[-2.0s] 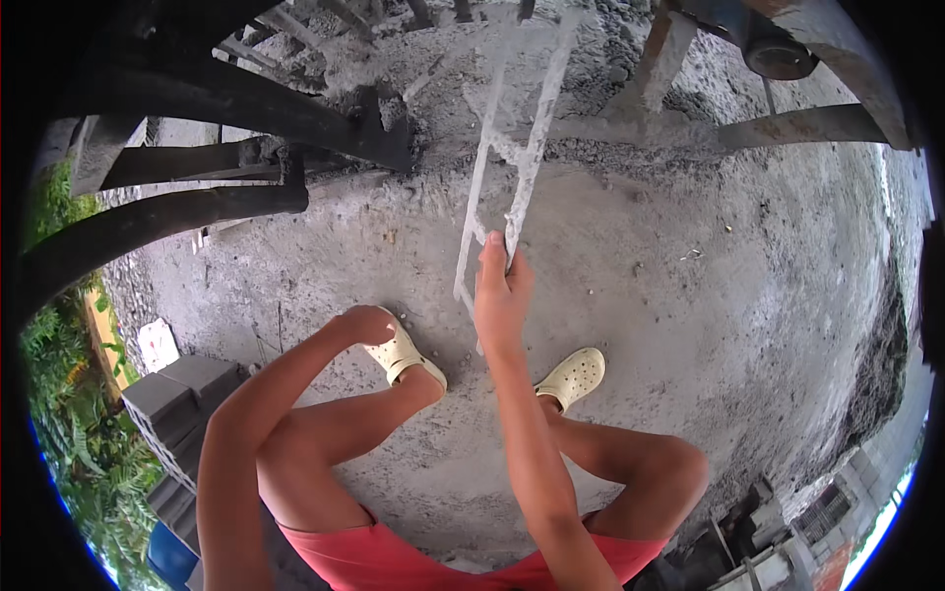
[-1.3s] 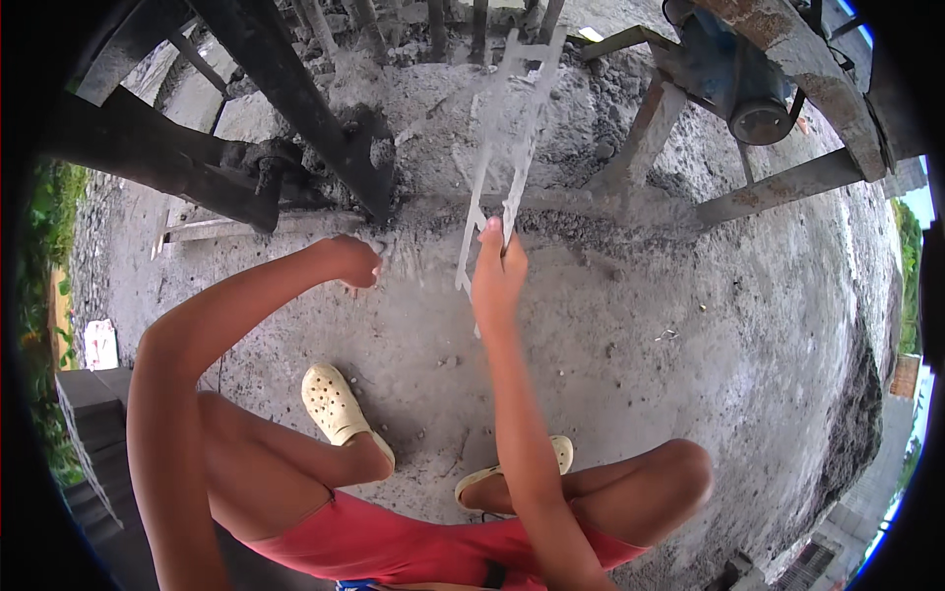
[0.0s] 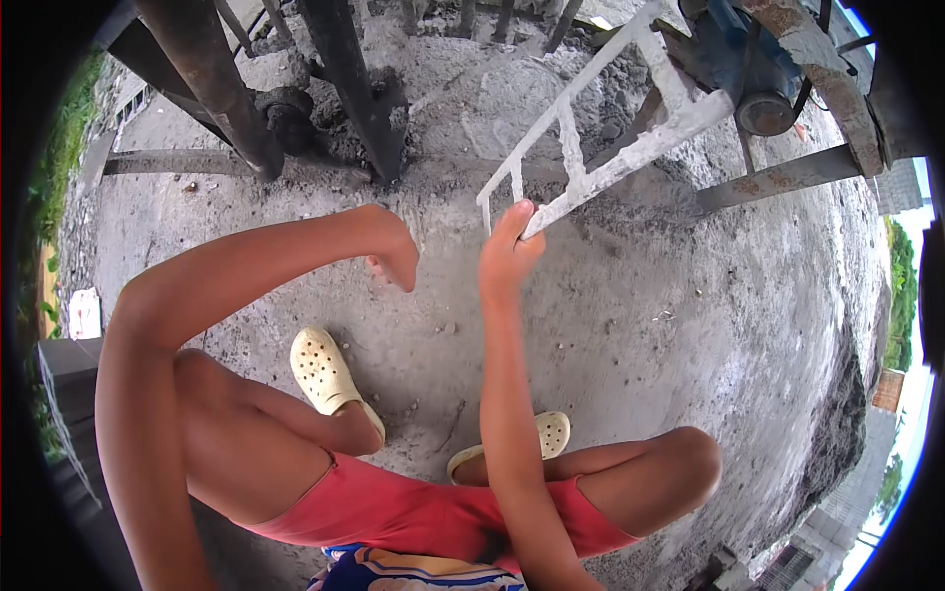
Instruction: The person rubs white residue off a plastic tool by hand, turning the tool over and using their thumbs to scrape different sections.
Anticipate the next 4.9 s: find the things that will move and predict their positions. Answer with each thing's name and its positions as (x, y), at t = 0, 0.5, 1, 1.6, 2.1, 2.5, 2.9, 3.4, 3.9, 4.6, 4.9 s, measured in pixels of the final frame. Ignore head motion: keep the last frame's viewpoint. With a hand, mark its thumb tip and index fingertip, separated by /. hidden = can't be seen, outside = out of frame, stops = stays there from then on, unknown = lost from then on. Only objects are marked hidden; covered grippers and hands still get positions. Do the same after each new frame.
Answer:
white ladder-shaped frame tool: (573, 151) (539, 133) (495, 119) (513, 127) (542, 131) (516, 141) (459, 121) (455, 129) (440, 117) (598, 117) (650, 97)
left hand: (400, 284)/(383, 279) (396, 237)/(388, 241) (396, 239)/(394, 243) (394, 234)/(392, 238) (386, 209)/(382, 210) (363, 219)/(359, 219) (372, 218)/(368, 220) (368, 206)/(368, 198) (347, 230)/(349, 224) (376, 229)/(368, 241) (369, 230)/(362, 240)
right hand: (515, 192)/(502, 201) (530, 190)/(515, 216) (483, 187)/(474, 206) (471, 197)/(463, 218) (487, 197)/(474, 224) (473, 213)/(461, 234) (442, 178)/(442, 207) (440, 183)/(441, 216) (434, 180)/(429, 208) (621, 151)/(618, 172) (680, 133)/(688, 156)

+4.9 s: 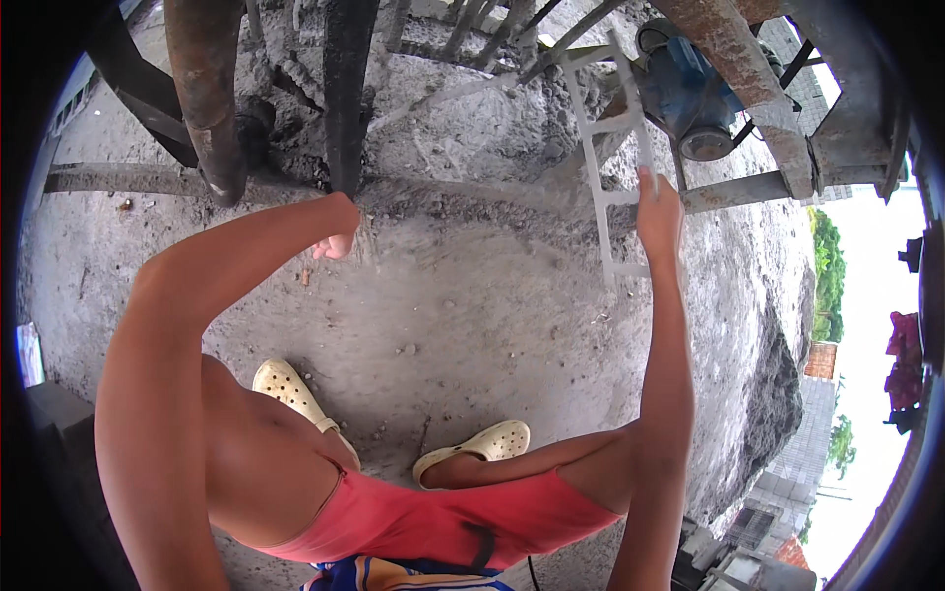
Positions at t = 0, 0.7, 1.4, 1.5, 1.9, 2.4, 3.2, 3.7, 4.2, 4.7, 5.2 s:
white ladder-shaped frame tool: (611, 130) (577, 126) (592, 135) (572, 133) (585, 136) (601, 119) (584, 130) (562, 151) (593, 113) (595, 109) (552, 122)
left hand: (327, 250)/(317, 260) (335, 263)/(323, 272) (327, 256)/(318, 269) (333, 253)/(325, 263) (371, 244)/(365, 248) (373, 236)/(376, 233) (417, 222)/(424, 220) (404, 234)/(417, 203) (458, 255)/(460, 219) (440, 399)/(420, 375) (467, 424)/(447, 390)
right hand: (637, 166)/(639, 183) (601, 151)/(597, 163) (611, 160)/(585, 171) (609, 158)/(590, 172) (626, 154)/(611, 168) (631, 135)/(629, 158) (614, 149)/(597, 168) (579, 177)/(570, 204) (606, 152)/(584, 170) (606, 135)/(581, 150) (567, 152)/(554, 172)

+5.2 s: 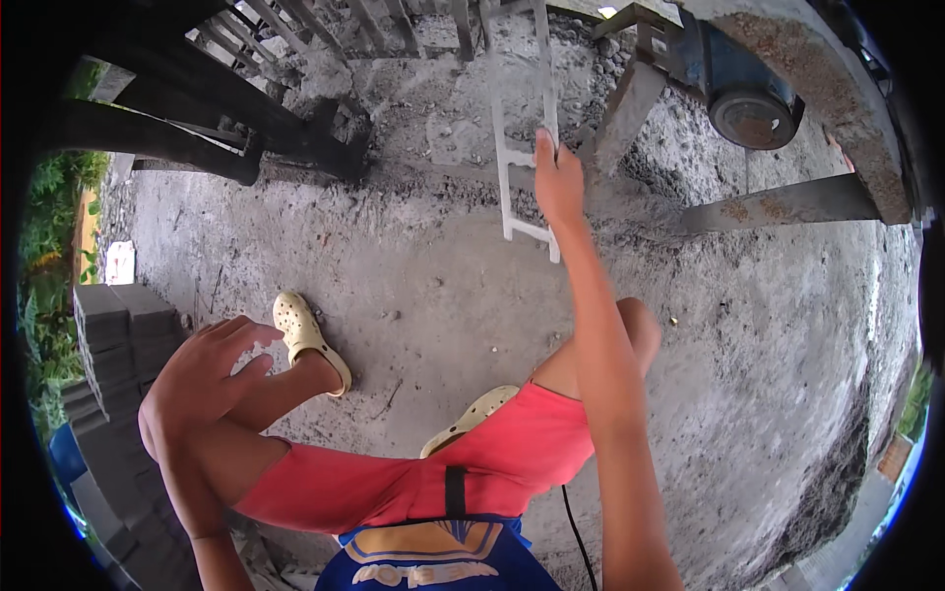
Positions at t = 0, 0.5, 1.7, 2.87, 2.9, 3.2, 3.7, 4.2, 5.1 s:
white ladder-shaped frame tool: (524, 96) (538, 93) (510, 96) (515, 72) (519, 70) (516, 74) (507, 53) (502, 63) (510, 43)
left hand: (262, 362)/(271, 337) (248, 382)/(254, 355) (452, 147)/(454, 175) (453, 138)/(453, 182) (458, 129)/(459, 175) (469, 150)/(469, 191) (482, 124)/(501, 159) (473, 142)/(486, 176) (476, 117)/(492, 153)
right hand: (540, 130)/(538, 154) (559, 122)/(553, 154) (537, 111)/(516, 131) (537, 99)/(518, 116) (549, 94)/(526, 110) (532, 96)/(526, 111) (514, 80)/(521, 64) (506, 102)/(515, 96) (524, 61)/(512, 76)

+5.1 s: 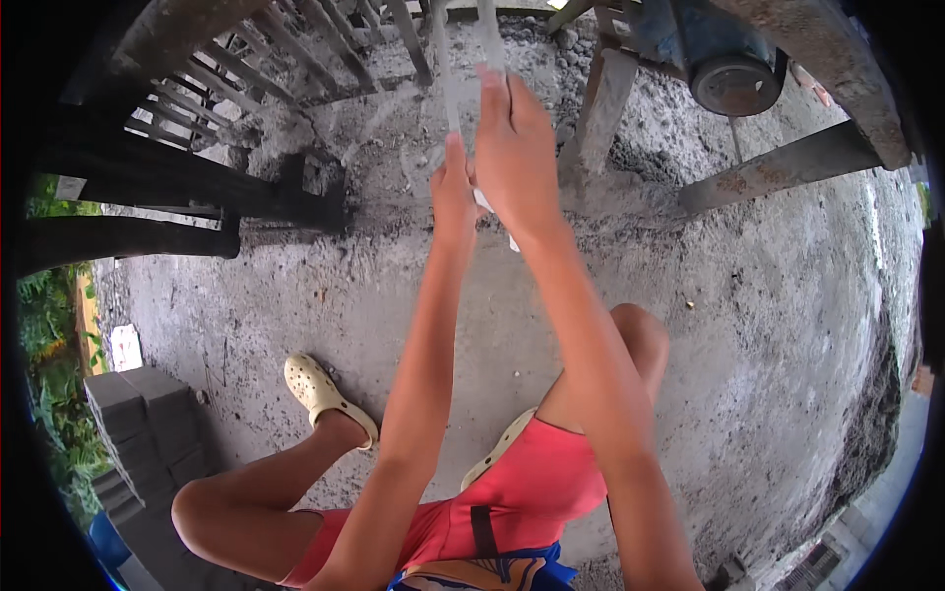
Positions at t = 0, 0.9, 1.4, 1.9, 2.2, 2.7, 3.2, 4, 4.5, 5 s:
white ladder-shaped frame tool: (472, 59) (507, 64) (484, 102) (486, 104) (479, 117) (495, 147) (511, 88) (502, 62) (485, 58) (481, 80)
left hand: (451, 145)/(475, 180) (479, 152)/(501, 188) (471, 184)/(483, 221) (467, 190)/(478, 232) (454, 204)/(464, 242) (478, 226)/(493, 260) (490, 164)/(503, 197) (459, 118)/(461, 158) (445, 123)/(452, 165) (451, 134)/(456, 176)
right hand: (493, 77)/(482, 95) (520, 107)/(507, 109) (499, 130)/(492, 136) (511, 137)/(495, 141) (497, 155)/(484, 156) (514, 173)/(504, 179) (533, 110)/(521, 116) (535, 83)/(510, 85) (515, 78)/(492, 81) (518, 89)/(494, 92)

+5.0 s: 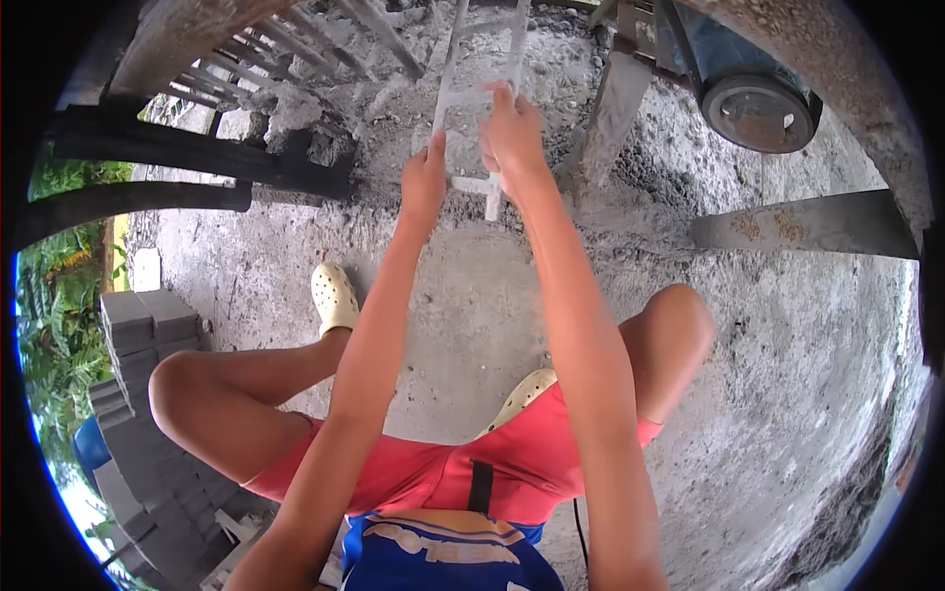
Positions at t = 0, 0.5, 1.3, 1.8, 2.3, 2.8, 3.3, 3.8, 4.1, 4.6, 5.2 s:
white ladder-shaped frame tool: (480, 74) (476, 64) (488, 70) (522, 64) (486, 61) (494, 80) (551, 69) (470, 69) (500, 52) (501, 44) (490, 34)
left hand: (446, 126)/(448, 167) (441, 133)/(450, 171) (461, 134)/(478, 163) (467, 103)/(468, 153) (442, 113)/(455, 154) (455, 125)/(468, 167) (477, 109)/(476, 156) (432, 115)/(444, 158) (445, 99)/(456, 142) (463, 99)/(475, 139) (476, 93)/(485, 128)
right hand: (513, 87)/(492, 87) (497, 83)/(479, 94) (496, 87)/(488, 103) (544, 72)/(518, 67) (519, 69)/(511, 62) (533, 71)/(508, 77) (567, 76)/(532, 75) (520, 61)/(486, 68) (538, 62)/(501, 63) (565, 39)/(528, 39) (498, 23)/(492, 36)

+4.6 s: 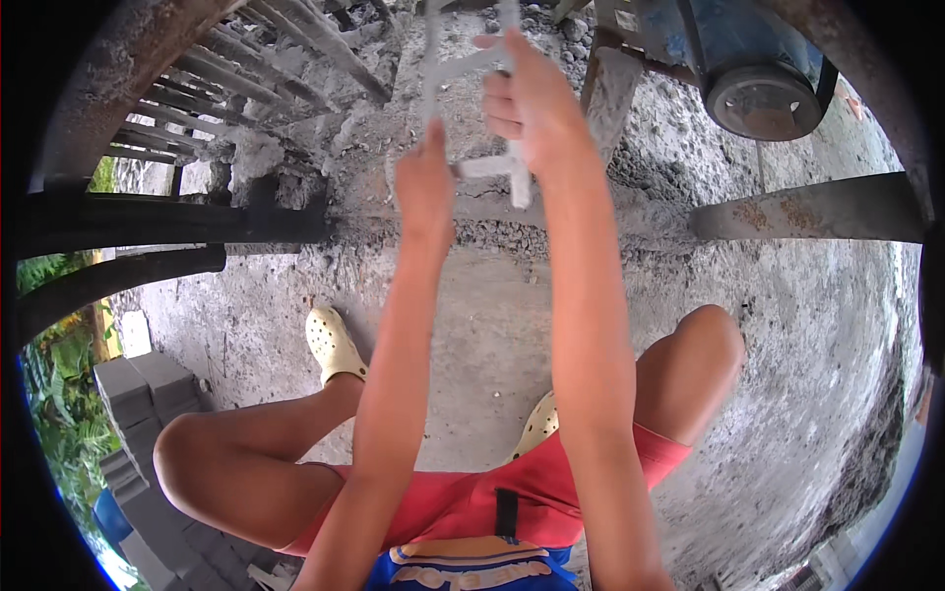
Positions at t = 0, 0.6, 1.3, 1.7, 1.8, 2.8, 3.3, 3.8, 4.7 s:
white ladder-shaped frame tool: (470, 52) (454, 42) (447, 55) (458, 35) (455, 33) (463, 50) (337, 22) (428, 96) (488, 56)
left hand: (436, 118)/(455, 160) (448, 109)/(463, 145) (447, 103)/(465, 139) (450, 99)/(464, 139) (441, 96)/(459, 133) (444, 107)/(453, 148) (379, 53)/(355, 46) (448, 171)/(463, 163) (449, 115)/(461, 159)
right hand: (543, 37)/(500, 42) (464, 28)/(457, 44) (473, 24)/(466, 54) (473, 21)/(462, 52) (471, 13)/(453, 40) (480, 32)/(462, 54) (368, 61)/(372, 57) (421, 93)/(426, 104) (518, 47)/(480, 54)

